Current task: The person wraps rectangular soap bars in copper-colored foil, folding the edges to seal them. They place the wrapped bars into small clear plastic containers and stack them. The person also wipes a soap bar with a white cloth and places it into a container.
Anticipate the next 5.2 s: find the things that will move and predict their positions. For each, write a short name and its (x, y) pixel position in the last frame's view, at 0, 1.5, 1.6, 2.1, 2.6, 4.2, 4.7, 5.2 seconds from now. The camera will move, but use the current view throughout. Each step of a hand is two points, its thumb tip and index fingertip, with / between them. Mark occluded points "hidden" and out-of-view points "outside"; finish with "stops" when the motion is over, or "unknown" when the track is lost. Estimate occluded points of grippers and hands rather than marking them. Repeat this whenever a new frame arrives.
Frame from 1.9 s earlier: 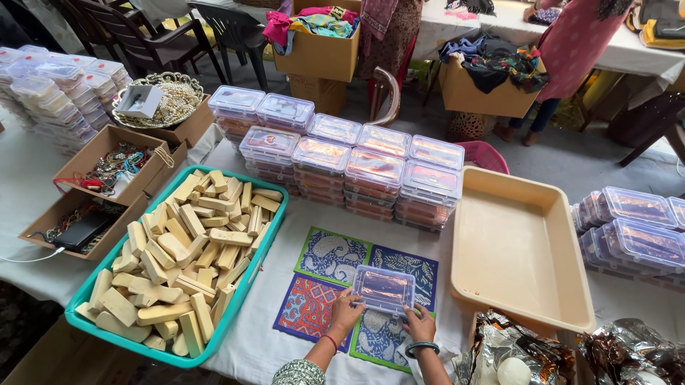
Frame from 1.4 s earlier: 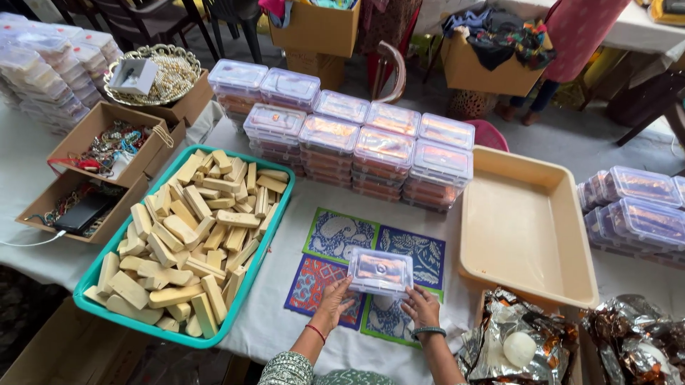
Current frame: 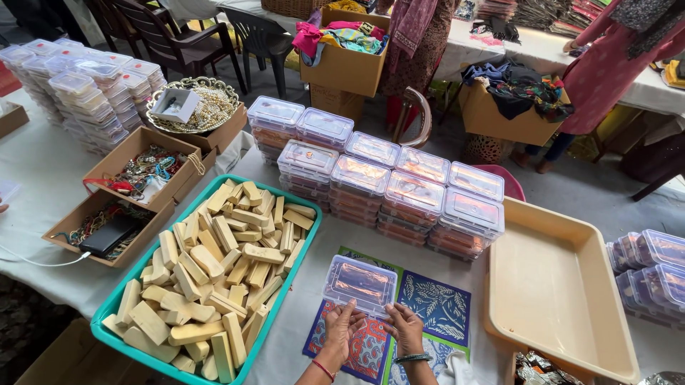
clear plastic container with copper-wrapped soap: (361, 287) (312, 156) (312, 158) (312, 151) (307, 156) stops
cream rectangular soap bar: hidden hidden hidden hidden hidden (261, 279) (347, 325) hidden
white wiping cloth: (458, 371) (458, 371) (458, 371) (458, 371) (458, 371) (446, 381) (423, 354) (392, 321)
left hand: (353, 300)/(351, 309) (306, 165)/(305, 171) (305, 167)/(303, 173) (306, 160)/(302, 167) (324, 268)/(319, 265) (274, 280)/(259, 271) (343, 301)/(352, 308) (391, 318)/(407, 320)

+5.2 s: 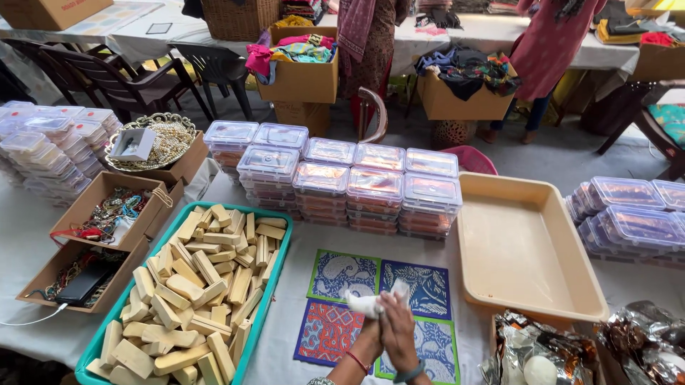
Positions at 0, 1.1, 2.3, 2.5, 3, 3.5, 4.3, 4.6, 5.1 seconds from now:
cream rectangular soap bar: hidden (375, 303) hidden hidden (385, 301) (401, 322) (396, 315) (401, 321) (390, 288)
white wiping cloth: (375, 301) (367, 318) (391, 293) (391, 299) (404, 300) (405, 289) (407, 289) (402, 285) (391, 300)
left hand: (379, 301)/(395, 300) (371, 300)/(381, 298) (374, 296)/(384, 297) (371, 296)/(381, 296) (375, 296)/(389, 299) (397, 305)/(400, 313) (379, 296)/(388, 297) (399, 301)/(392, 296) (380, 300)/(386, 294)
right hand: (384, 315)/(379, 299) (378, 335)/(374, 320) (394, 312)/(395, 305) (389, 322)/(392, 309) (409, 306)/(409, 300) (404, 285)/(410, 291) (416, 284)/(411, 280) (399, 283)/(402, 281) (394, 309)/(406, 295)

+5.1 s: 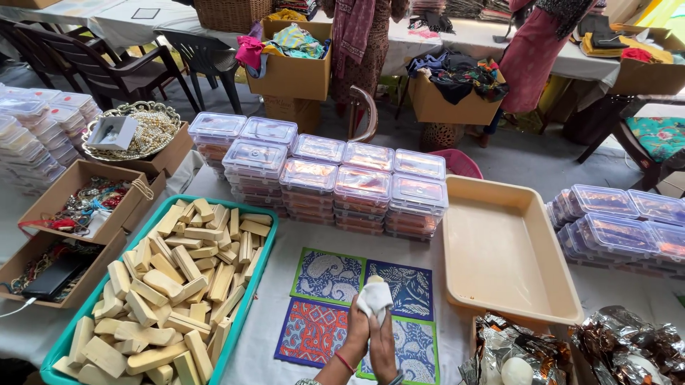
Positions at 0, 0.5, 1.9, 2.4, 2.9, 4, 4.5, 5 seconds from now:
cream rectangular soap bar: (375, 289) (380, 312) (376, 325) (370, 296) (386, 327) hidden (375, 306) (363, 287)
white wiping cloth: (375, 301) (386, 280) (364, 281) (377, 307) (379, 295) (361, 292) (377, 288) (372, 284)
left hand: (364, 300)/(370, 294) (371, 289)/(386, 299) (371, 300)/(384, 301) (365, 296)/(379, 298) (379, 301)/(389, 310) (351, 295)/(371, 295) (389, 304)/(385, 310) (353, 277)/(370, 281)
right hand: (378, 309)/(390, 295) (392, 289)/(386, 280) (379, 288)/(379, 274) (371, 320)/(385, 299) (390, 289)/(383, 288) (367, 323)/(366, 310) (382, 281)/(381, 278) (374, 302)/(376, 292)

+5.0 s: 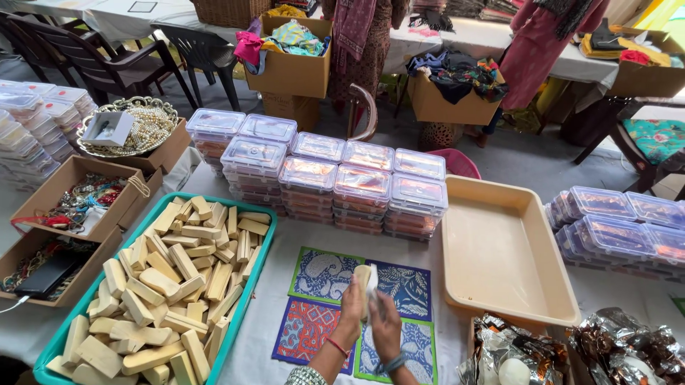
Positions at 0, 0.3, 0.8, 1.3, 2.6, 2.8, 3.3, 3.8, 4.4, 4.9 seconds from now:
cream rectangular soap bar: (362, 287) (372, 305) (379, 308) (359, 291) (367, 287) (367, 289) (365, 294) (365, 290) (367, 301) (368, 310)
white wiping cloth: (371, 284) (386, 284) (385, 283) (369, 308) (358, 295) (374, 281) (374, 312) (375, 305) (373, 285) (380, 295)
left hand: (352, 276)/(368, 281) (364, 288)/(379, 300) (377, 294)/(383, 313) (347, 283)/(361, 286) (341, 286)/(369, 293) (376, 298)/(378, 319) (354, 288)/(366, 291) (359, 289)/(371, 295) (363, 297)/(378, 308) (360, 289)/(376, 299)
right hand: (373, 302)/(375, 292) (379, 298)/(384, 291) (397, 271)/(391, 273) (366, 318)/(367, 312) (361, 309)/(363, 296) (376, 282)/(379, 276) (381, 294)/(379, 292) (371, 304)/(375, 301) (375, 284)/(377, 280) (387, 283)/(382, 285)

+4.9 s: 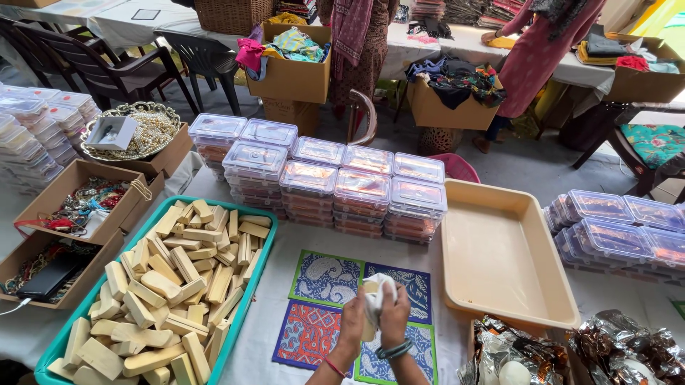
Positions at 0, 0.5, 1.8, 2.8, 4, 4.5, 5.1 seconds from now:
cream rectangular soap bar: (368, 310) (350, 295) (363, 308) hidden (350, 294) (357, 291) (352, 302)
white wiping cloth: (380, 295) (365, 318) (388, 297) (376, 296) (368, 314) (367, 298) (374, 312)
left hand: (360, 290)/(376, 300) (338, 286)/(354, 287) (368, 286)/(370, 280) (359, 294)/(375, 299) (360, 290)/(357, 290) (353, 290)/(367, 289) (348, 285)/(360, 294)
right hand: (387, 284)/(382, 285) (361, 319)/(363, 312) (393, 287)/(389, 285) (367, 303)/(375, 292) (361, 324)/(368, 316) (362, 312)/(367, 291) (373, 321)/(372, 308)

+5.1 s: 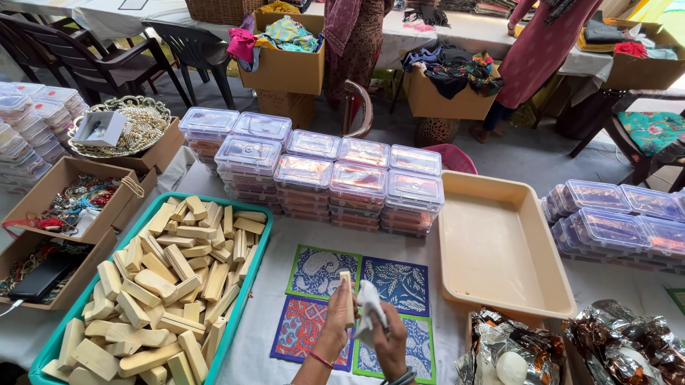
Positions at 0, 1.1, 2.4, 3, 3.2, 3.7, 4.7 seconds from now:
cream rectangular soap bar: (348, 298) (342, 287) (364, 297) (330, 304) (327, 303) stops
white wiping cloth: (369, 308) (371, 337) (397, 283) (372, 347) (391, 349) (417, 347) (426, 335)
left hand: (343, 281)/(355, 289) (335, 277)/(341, 273) (370, 286)/(376, 285) (336, 296)/(334, 296) (331, 297)/(331, 296) (311, 296)/(304, 300) (215, 276)/(208, 269)
right hand: (369, 317)/(368, 304) (368, 325)/(365, 318) (396, 262)/(395, 259) (365, 340)/(366, 336) (387, 343)/(387, 341) (414, 337)/(416, 333) (423, 326)/(430, 320)

